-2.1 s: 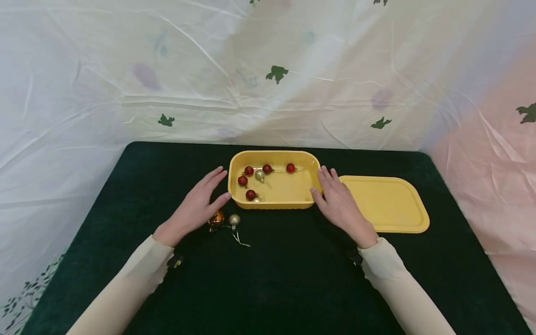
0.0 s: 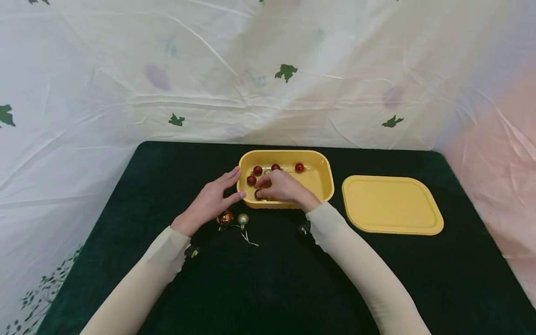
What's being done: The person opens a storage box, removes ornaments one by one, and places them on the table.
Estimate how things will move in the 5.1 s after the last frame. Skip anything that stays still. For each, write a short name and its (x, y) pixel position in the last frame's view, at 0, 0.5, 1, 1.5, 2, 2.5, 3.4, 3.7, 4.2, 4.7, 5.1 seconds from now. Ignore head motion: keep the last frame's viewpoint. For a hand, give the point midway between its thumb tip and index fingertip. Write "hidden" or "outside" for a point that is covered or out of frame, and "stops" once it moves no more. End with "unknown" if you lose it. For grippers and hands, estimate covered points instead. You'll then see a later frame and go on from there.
small dark red ball ornament: (259, 195) (258, 191) (261, 182) (262, 189) (262, 202) (262, 210) (254, 223) stops
right hand: (256, 191) (256, 189) (261, 179) (263, 187) (262, 201) (262, 208) (253, 222) (252, 223) (256, 224) (271, 205) (270, 188)

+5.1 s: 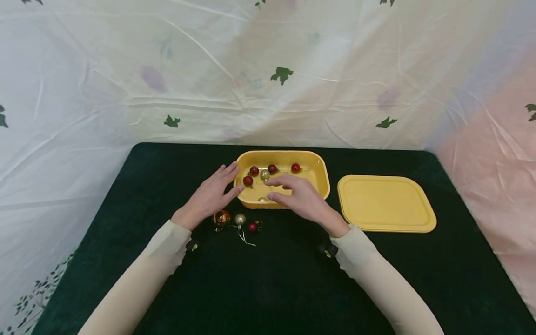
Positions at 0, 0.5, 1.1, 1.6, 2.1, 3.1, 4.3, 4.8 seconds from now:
smooth gold ball ornament: (262, 200) (262, 200) (262, 200) (262, 199) (263, 198) (268, 190) (277, 220) (273, 229)
right hand: (267, 189) (261, 188) (261, 194) (261, 197) (261, 198) (270, 188) (279, 218) (275, 227)

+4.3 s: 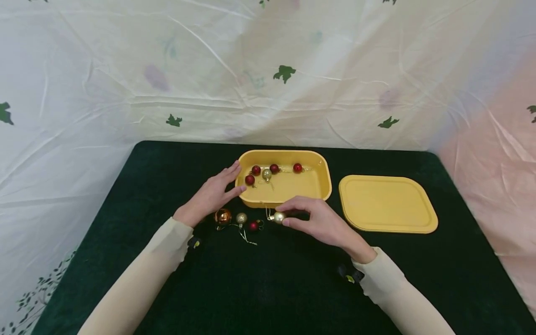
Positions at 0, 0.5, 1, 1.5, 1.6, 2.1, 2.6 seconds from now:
smooth gold ball ornament: (279, 218) (275, 227) stops
right hand: (281, 216) (277, 225) (272, 224) (272, 225) (273, 225) (290, 205) (296, 173)

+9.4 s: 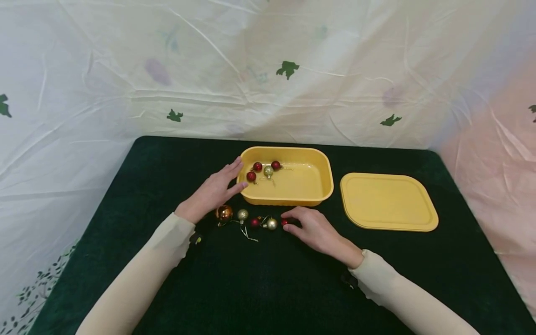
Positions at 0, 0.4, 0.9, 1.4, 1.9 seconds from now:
right hand: (284, 223) (285, 223) (292, 216) (290, 191) (277, 171)

